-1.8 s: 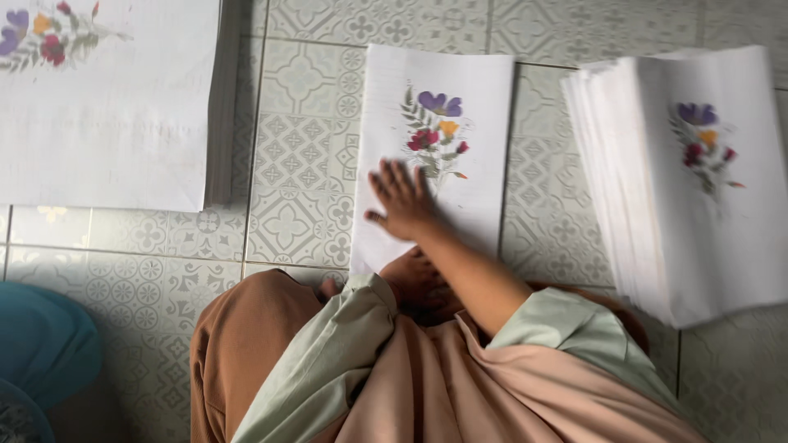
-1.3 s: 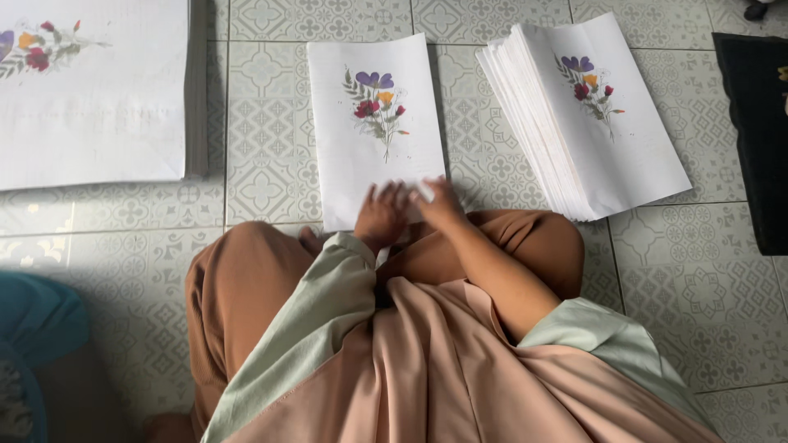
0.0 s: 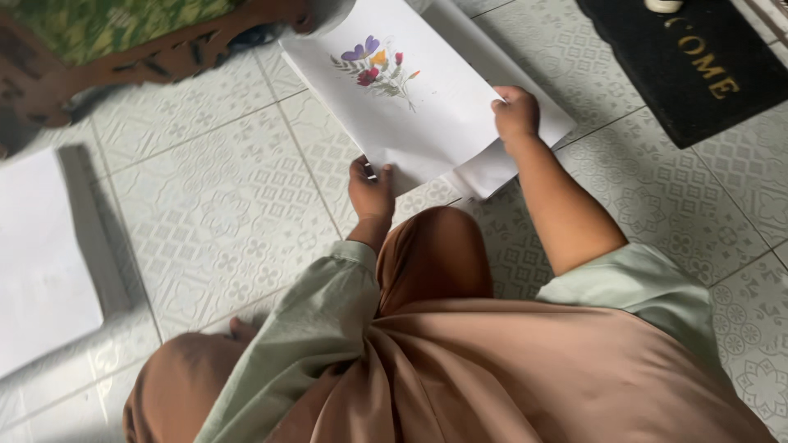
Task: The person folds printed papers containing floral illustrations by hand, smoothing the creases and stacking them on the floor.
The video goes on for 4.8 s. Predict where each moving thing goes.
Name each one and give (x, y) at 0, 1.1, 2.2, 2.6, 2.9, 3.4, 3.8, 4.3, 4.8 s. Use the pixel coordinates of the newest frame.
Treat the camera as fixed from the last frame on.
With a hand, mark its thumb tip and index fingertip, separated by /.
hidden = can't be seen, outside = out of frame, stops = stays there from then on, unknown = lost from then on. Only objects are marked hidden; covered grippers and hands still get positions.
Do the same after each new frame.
white paper with floral print: (400, 92) (454, 86) (456, 74) stops
white paper with floral print: (31, 258) (31, 258) (31, 258) (33, 286) (27, 290) (25, 293) (26, 292) (31, 291) (13, 301)
left hand: (386, 166)/(368, 158) (444, 170)/(422, 161) (138, 306)/(90, 304) (110, 308)/(101, 305) (99, 312)/(98, 310) (94, 315)/(92, 316) (103, 314)/(95, 313) (96, 319)/(95, 319) (40, 338)/(29, 341)
right hand: (494, 100)/(492, 91) (470, 107)/(474, 93) (173, 283)/(165, 273) (121, 308)/(121, 299) (109, 305)/(112, 296) (102, 299)/(112, 294) (108, 302)/(112, 293) (109, 307)/(110, 291) (65, 299)/(75, 297)

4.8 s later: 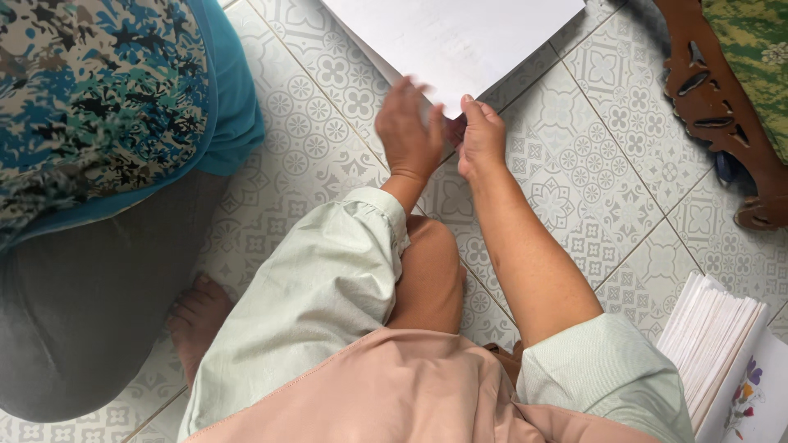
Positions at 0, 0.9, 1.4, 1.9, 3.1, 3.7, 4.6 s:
white paper with floral print: (446, 31) (610, 230) (590, 245) (588, 255) (589, 245) (593, 253) (597, 249)
left hand: (439, 103)/(427, 87) (526, 215)/(509, 207) (477, 227)/(475, 204) (483, 231)/(472, 224) (503, 231)/(500, 207) (502, 218)/(499, 213) (510, 217)/(502, 213)
right hand: (465, 96)/(467, 104) (634, 364)/(639, 365) (601, 373)/(604, 359) (612, 378)/(612, 372) (603, 351)/(612, 354) (606, 355)/(616, 360) (632, 354)/(637, 356)

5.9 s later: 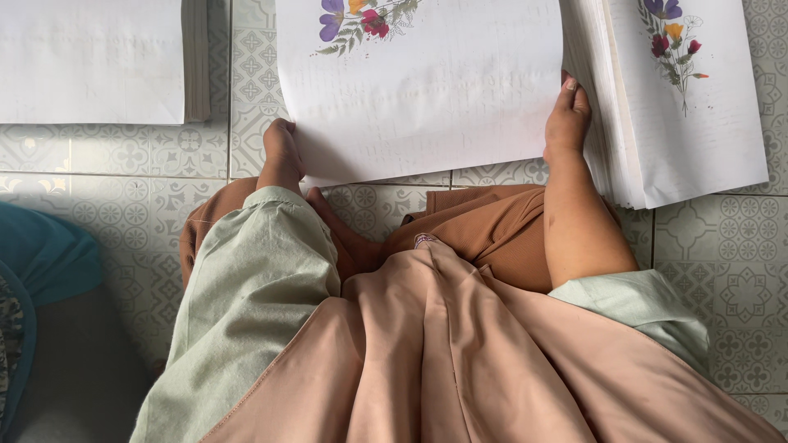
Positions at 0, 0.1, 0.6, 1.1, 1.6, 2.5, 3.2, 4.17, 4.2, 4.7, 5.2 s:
white paper with floral print: (421, 59) (420, 60) (429, 67) (429, 60) (442, 63) (423, 75) stops
left hand: (293, 128)/(289, 135) (293, 128)/(287, 137) (295, 120)/(293, 110) (289, 99)/(276, 95) (304, 93)/(292, 104) (304, 101)/(294, 129) (314, 107)/(303, 123) (389, 120)/(380, 90) (391, 121)/(382, 91) (390, 124)/(379, 95) (396, 127)/(374, 91)
right hand: (572, 81)/(559, 74) (578, 75)/(558, 98) (555, 95)/(558, 93) (573, 89)/(586, 93) (590, 66)/(584, 81) (544, 93)/(543, 103) (535, 108)/(539, 123) (524, 117)/(529, 130) stops

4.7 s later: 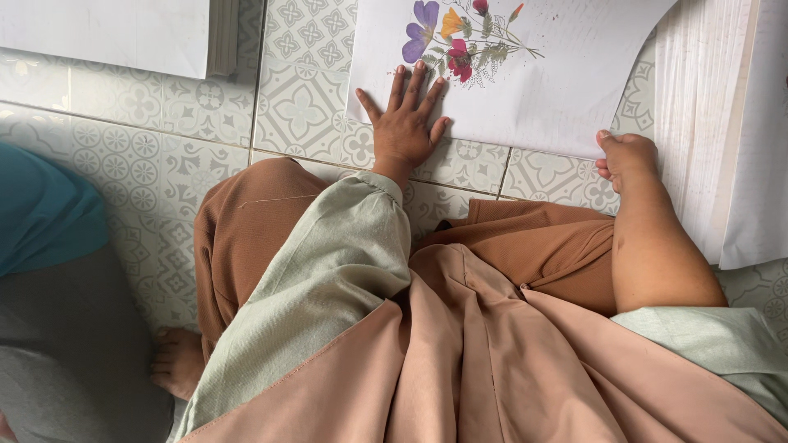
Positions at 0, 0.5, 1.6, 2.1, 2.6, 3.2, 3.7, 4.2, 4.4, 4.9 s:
left hand: (449, 118)/(442, 79) (457, 124)/(438, 75) stops

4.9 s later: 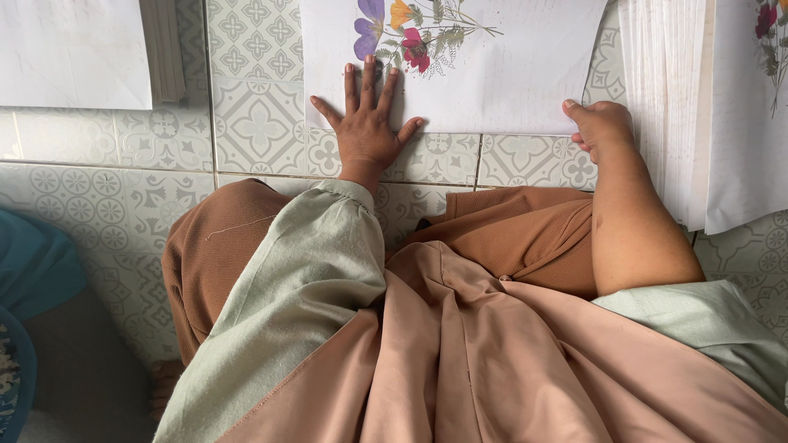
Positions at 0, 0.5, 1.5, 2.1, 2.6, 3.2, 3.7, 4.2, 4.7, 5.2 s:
white paper with floral print: (452, 47) (451, 45) (452, 45) (447, 45) (454, 48) (452, 43) (453, 40) (459, 43) (438, 37) (428, 63)
left hand: (424, 120)/(395, 67) (423, 117)/(393, 67) (424, 117)/(394, 66) (424, 118)/(393, 67) (427, 116)/(395, 65) (425, 116)/(394, 66) (420, 115)/(394, 66) (361, 91)/(335, 60) (404, 107)/(384, 58) (374, 132)/(364, 81)
right hand: (564, 100)/(576, 119) (565, 97)/(577, 117) (560, 108)/(579, 119) (558, 109)/(583, 121) (461, 123)/(472, 73) (542, 102)/(577, 83) (470, 110)/(482, 71) (464, 114)/(480, 75) (429, 127)/(428, 114) (474, 26)/outside

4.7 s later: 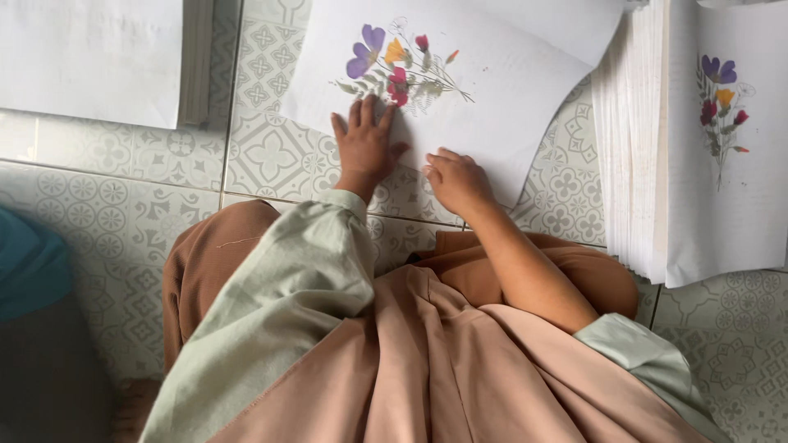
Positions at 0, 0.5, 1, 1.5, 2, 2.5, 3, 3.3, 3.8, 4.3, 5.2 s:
white paper with floral print: (441, 94) (431, 114) (430, 107) (406, 104) (420, 108) (446, 108) stops
left hand: (406, 149)/(393, 106) (377, 168)/(373, 123) (348, 110)/(363, 103) (389, 134)/(372, 100) (398, 133)/(392, 89) (399, 132)/(392, 88) (402, 124)/(416, 96) (432, 120)/(437, 94) (437, 117)/(436, 85) (448, 127)/(437, 83) (466, 146)/(461, 97)
right hand: (427, 169)/(427, 157) (473, 88)/(501, 45) (523, 52)/(532, 42) (423, 141)/(444, 101) (453, 127)/(458, 94) (554, 70)/(562, 65) (504, 84)/(533, 53) (521, 71)/(556, 49) (527, 63)/(519, 51) (539, 60)/(528, 74) (485, 90)/(498, 60)

